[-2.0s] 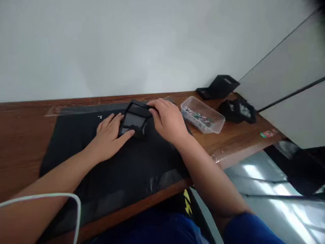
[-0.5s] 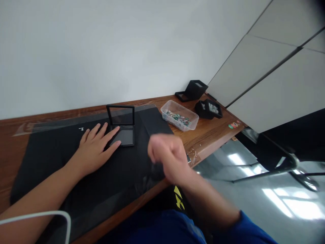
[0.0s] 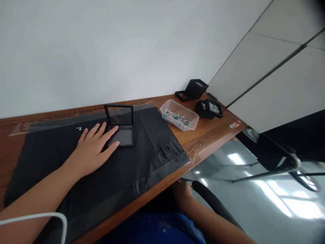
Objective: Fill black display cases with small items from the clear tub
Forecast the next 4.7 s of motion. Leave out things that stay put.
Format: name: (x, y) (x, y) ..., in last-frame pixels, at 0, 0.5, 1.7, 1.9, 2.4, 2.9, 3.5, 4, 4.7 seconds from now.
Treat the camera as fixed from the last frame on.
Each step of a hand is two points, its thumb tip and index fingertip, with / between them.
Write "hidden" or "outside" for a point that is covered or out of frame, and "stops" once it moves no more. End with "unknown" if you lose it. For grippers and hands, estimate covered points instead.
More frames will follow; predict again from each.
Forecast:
small silvery trinket: hidden hidden hidden hidden hidden (170, 109) (107, 131) (111, 132) (113, 133)

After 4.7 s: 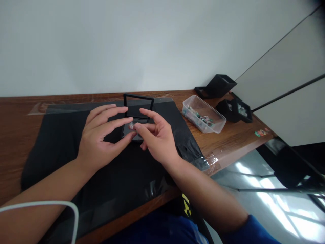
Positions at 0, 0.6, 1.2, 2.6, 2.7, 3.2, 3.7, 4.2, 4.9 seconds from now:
right hand: (131, 122)/(138, 110) (160, 110)/(162, 102) (152, 115)/(155, 107) (197, 116)/(194, 105) (198, 116)/(194, 105) (203, 112)/(203, 103) (200, 114)/(200, 108) (200, 116)/(198, 109) (202, 110)/(206, 106)

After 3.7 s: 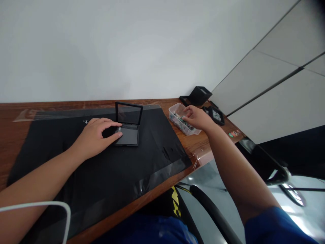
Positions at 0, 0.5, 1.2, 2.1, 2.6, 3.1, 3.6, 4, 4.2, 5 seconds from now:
small greenish trinket: hidden hidden (185, 115) (123, 129) (126, 127) (124, 129) (121, 130) stops
right hand: (183, 119)/(183, 113) (183, 120)/(182, 115) (185, 115)/(187, 112) (123, 133)/(120, 127) (128, 129)/(121, 122) (127, 130)/(120, 129) (129, 128)/(122, 132) (129, 131)/(121, 130) (130, 130)/(123, 131) (127, 132)/(119, 124)

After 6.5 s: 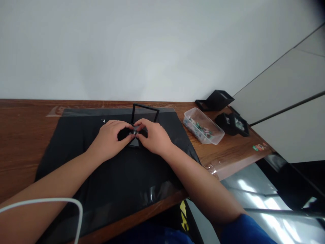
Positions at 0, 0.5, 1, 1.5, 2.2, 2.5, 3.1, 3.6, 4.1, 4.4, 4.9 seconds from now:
small pink and white trinket: hidden hidden hidden hidden (197, 124) (207, 114) (144, 131) (144, 133) (143, 133) stops
right hand: (138, 135)/(134, 127) (138, 134)/(134, 123) (140, 135)/(134, 123) (204, 119)/(200, 118) (196, 128)/(197, 126) (207, 115)/(207, 115) (148, 134)/(141, 131) (146, 137)/(143, 132) (144, 135)/(143, 134) (145, 136)/(142, 132) (147, 135)/(143, 137)

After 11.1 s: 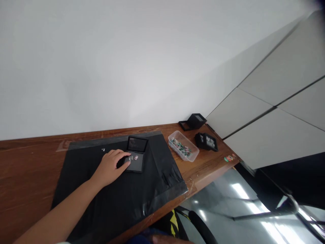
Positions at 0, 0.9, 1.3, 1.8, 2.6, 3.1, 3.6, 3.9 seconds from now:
small pale trinket: hidden hidden hidden hidden hidden hidden (181, 142) (160, 149)

